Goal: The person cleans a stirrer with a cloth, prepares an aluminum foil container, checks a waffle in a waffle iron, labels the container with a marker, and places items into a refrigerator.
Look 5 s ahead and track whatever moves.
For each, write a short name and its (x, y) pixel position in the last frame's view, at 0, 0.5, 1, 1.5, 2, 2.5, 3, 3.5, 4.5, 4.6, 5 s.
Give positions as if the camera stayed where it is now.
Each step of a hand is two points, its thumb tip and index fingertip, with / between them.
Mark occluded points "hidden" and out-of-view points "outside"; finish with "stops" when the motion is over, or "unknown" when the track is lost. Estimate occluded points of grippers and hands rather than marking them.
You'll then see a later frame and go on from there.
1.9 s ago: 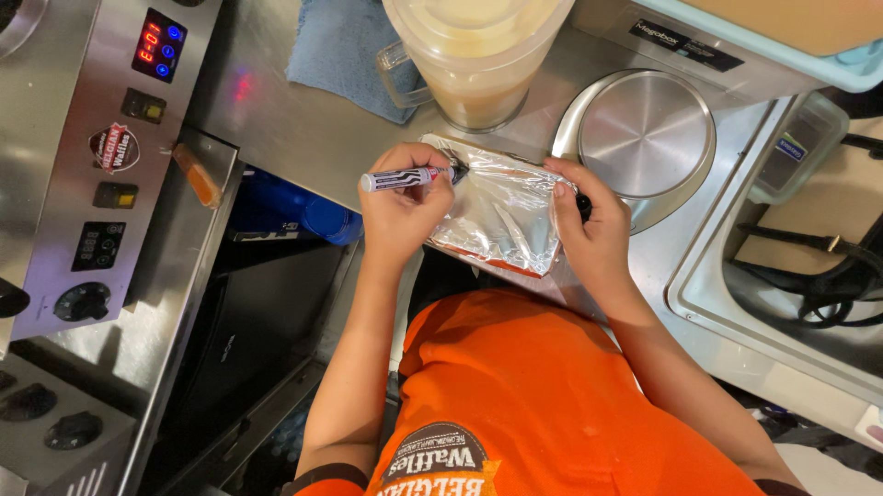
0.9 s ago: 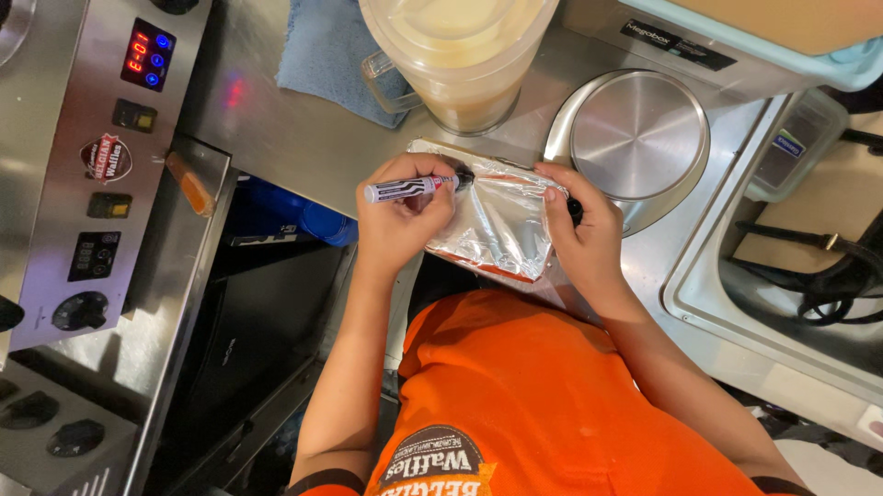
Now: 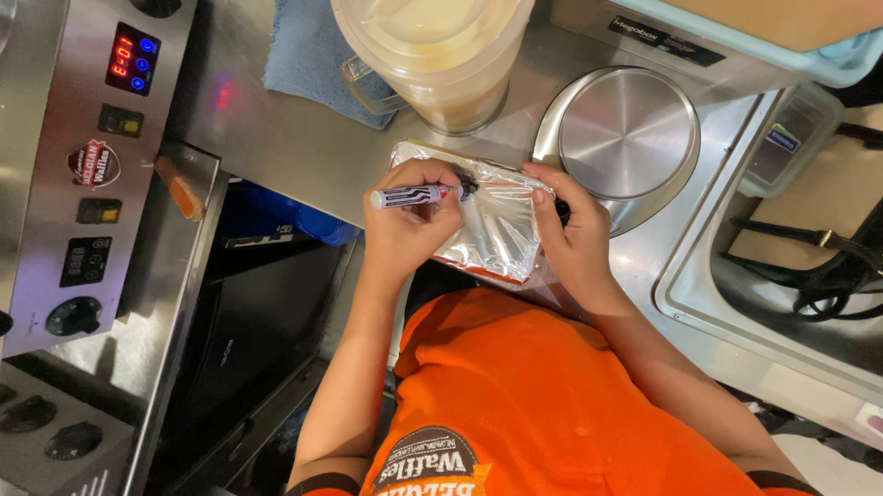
white striped marker with black tip: (421, 194) (430, 194) (435, 199) (445, 199) (448, 201) (454, 203) (465, 207) (386, 201) (397, 202) stops
left hand: (456, 195)/(453, 183) (463, 196)/(458, 182) (469, 197)/(465, 181) (476, 198)/(470, 183) (480, 200)/(477, 185) (487, 202)/(482, 187) (497, 208)/(492, 195) (419, 198)/(415, 187) (433, 201)/(430, 192) stops

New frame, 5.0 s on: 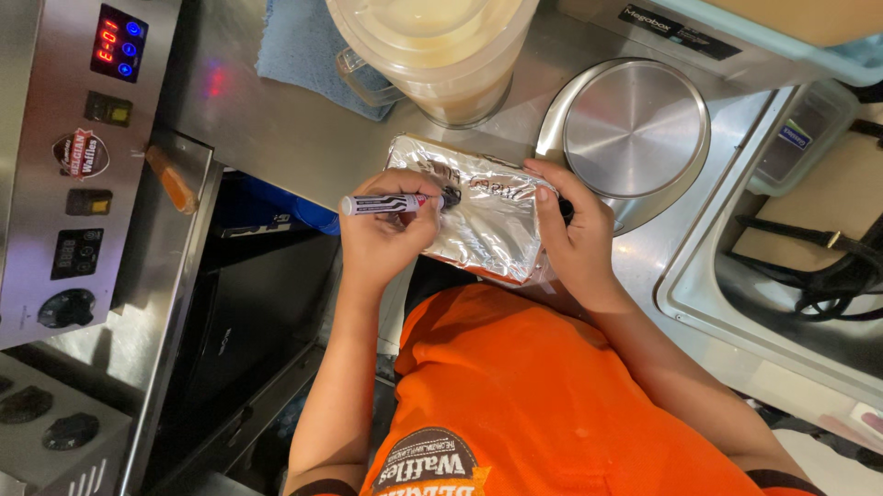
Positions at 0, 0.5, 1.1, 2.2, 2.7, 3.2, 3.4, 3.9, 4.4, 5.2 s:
white striped marker with black tip: (396, 203) (403, 201) (408, 200) (425, 205) (365, 200) (342, 213) (348, 214) (349, 215) (356, 214) (364, 215)
left hand: (436, 203)/(432, 194) (443, 198)/(438, 189) (448, 201)/(445, 189) (460, 208)/(459, 195) (408, 201)/(404, 189) (382, 207)/(375, 195) (384, 207)/(378, 196) (388, 207)/(382, 196) (394, 209)/(387, 197) (402, 212)/(397, 200)

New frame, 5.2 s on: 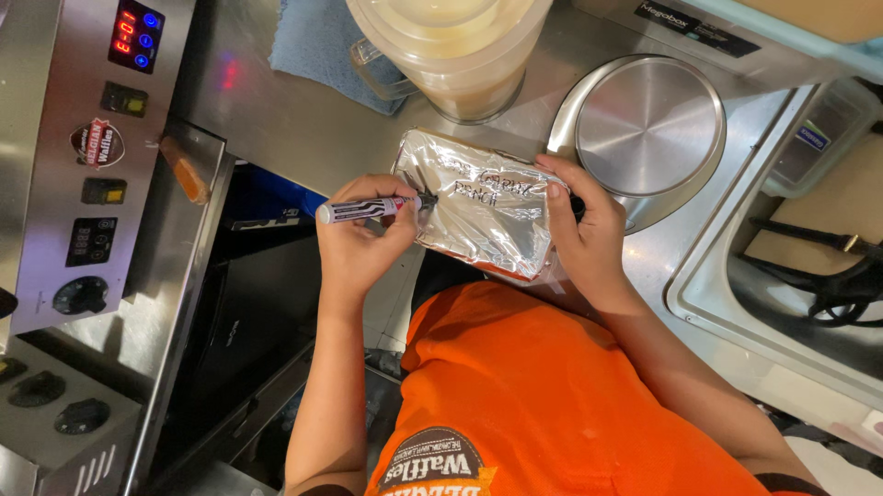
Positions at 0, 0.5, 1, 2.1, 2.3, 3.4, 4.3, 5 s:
white striped marker with black tip: (374, 208) (377, 208) (381, 205) (359, 203) (357, 222) (277, 487) outside outside
black marker cap: (578, 207) (578, 206) (577, 206) (577, 206) (577, 205) (699, 263) (454, 462) outside
left hand: (411, 205)/(407, 194) (416, 205)/(410, 196) (419, 203)/(415, 195) (402, 206)/(399, 195) (390, 215)/(388, 205) (375, 488)/(310, 483) outside outside
right hand: (551, 186)/(544, 160) (551, 186)/(544, 160) (550, 187)/(543, 161) (552, 187)/(545, 161) (552, 186)/(545, 160) (616, 234)/(671, 261) (415, 475)/(449, 470) outside

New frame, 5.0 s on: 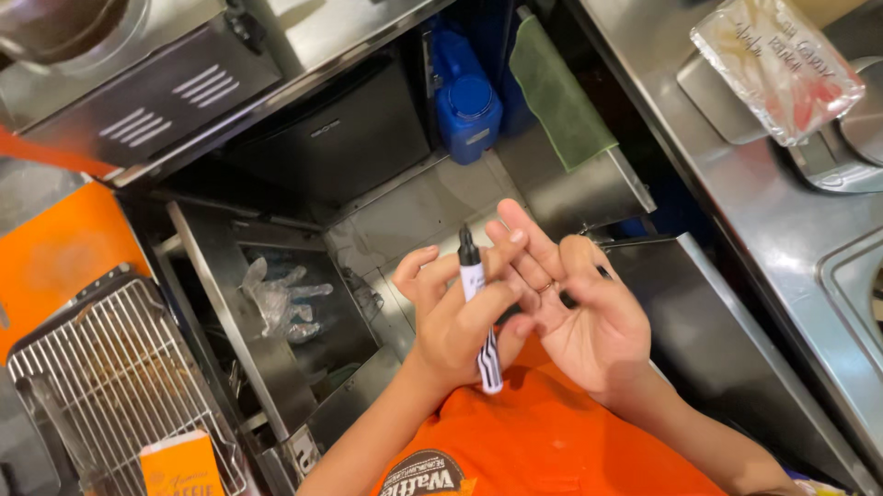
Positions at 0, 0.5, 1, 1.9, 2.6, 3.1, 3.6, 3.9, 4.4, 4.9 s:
white striped marker with black tip: (479, 306) (482, 351) (590, 228) (770, 34) (766, 50) (773, 46) (773, 56) (774, 54) (779, 55) (782, 62)
black marker cap: (602, 273) (553, 305) (667, 253) (819, 184) (811, 176) stops
left hand: (534, 311)/(514, 290) (542, 382)/(520, 341) (638, 272)/(635, 206) (801, 49)/(783, 59) (797, 66)/(784, 71) (807, 68)/(792, 72) (806, 72)/(793, 76) (807, 75)/(793, 77) (812, 76)/(797, 80) (814, 82)/(800, 83)
right hand: (572, 271)/(586, 286) (546, 272)/(510, 219) (679, 216)/(637, 177) (809, 158)/(787, 169) (791, 149)/(779, 163) stops

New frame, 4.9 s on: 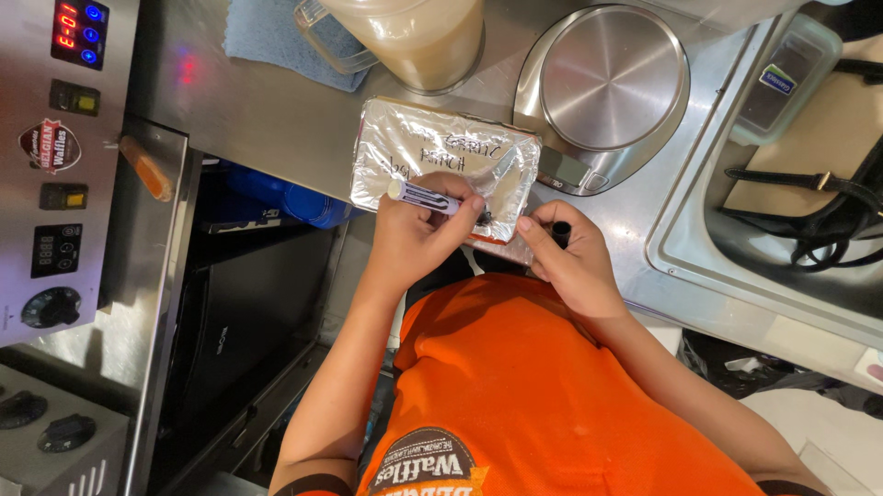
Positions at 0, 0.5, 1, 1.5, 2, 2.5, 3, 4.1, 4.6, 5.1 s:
white striped marker with black tip: (435, 201) (437, 201) (401, 197) (404, 197) (337, 189) (319, 262) (483, 316) (504, 340) (389, 448) outside
black marker cap: (560, 233) (560, 233) (560, 232) (561, 233) (563, 235) (603, 233) (605, 265) (601, 272) (490, 328) hidden
left hand: (475, 200)/(468, 202) (479, 205)/(471, 203) (440, 188)/(435, 191) (447, 187)/(443, 194) (372, 175)/(372, 179) (367, 263)/(347, 218) (534, 328)/(513, 306) (560, 409)/(539, 335) (407, 412)/(383, 415) outside
right hand: (525, 223)/(529, 233) (525, 223)/(529, 233) (525, 223)/(529, 233) (525, 224)/(530, 235) (528, 224)/(533, 234) (564, 219)/(558, 221) (606, 213)/(581, 233) (569, 260)/(549, 178) (470, 335)/(476, 322) (400, 476)/(398, 452)

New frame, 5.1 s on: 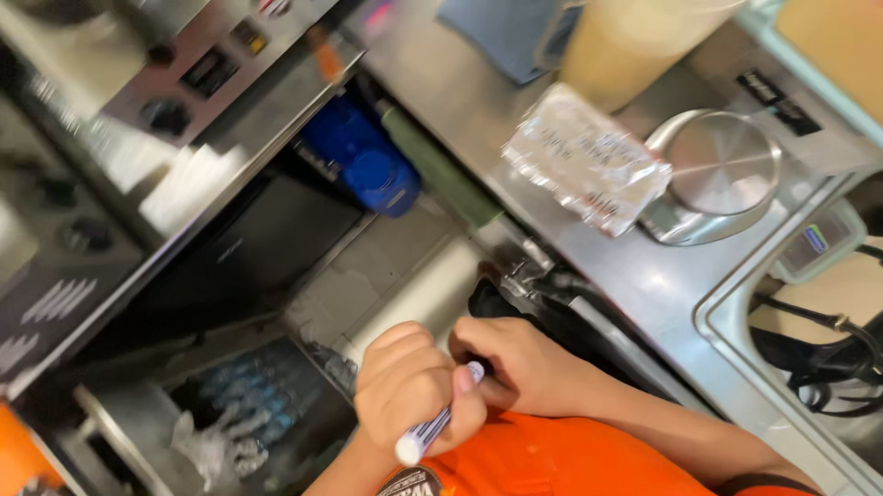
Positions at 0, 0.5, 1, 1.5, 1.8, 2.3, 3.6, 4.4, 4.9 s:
white striped marker with black tip: (441, 413) outside outside (186, 424) (477, 144) (524, 87) (514, 82) (474, 364) (444, 483)
black marker cap: hidden hidden hidden hidden (609, 302) (651, 246) (650, 244) hidden hidden
left hand: (460, 361)/(451, 387) outside outside (247, 365)/(261, 394) (500, 143)/(497, 123) (546, 85)/(541, 87) (536, 80)/(531, 84) (518, 332)/(498, 348) (474, 471)/(452, 481)
right hand: (462, 380)/(472, 356) outside outside (474, 416)/(474, 392) (587, 292)/(584, 290) (634, 231)/(629, 237) (630, 230)/(634, 239) (524, 325)/(505, 332) (467, 405)/(451, 403)

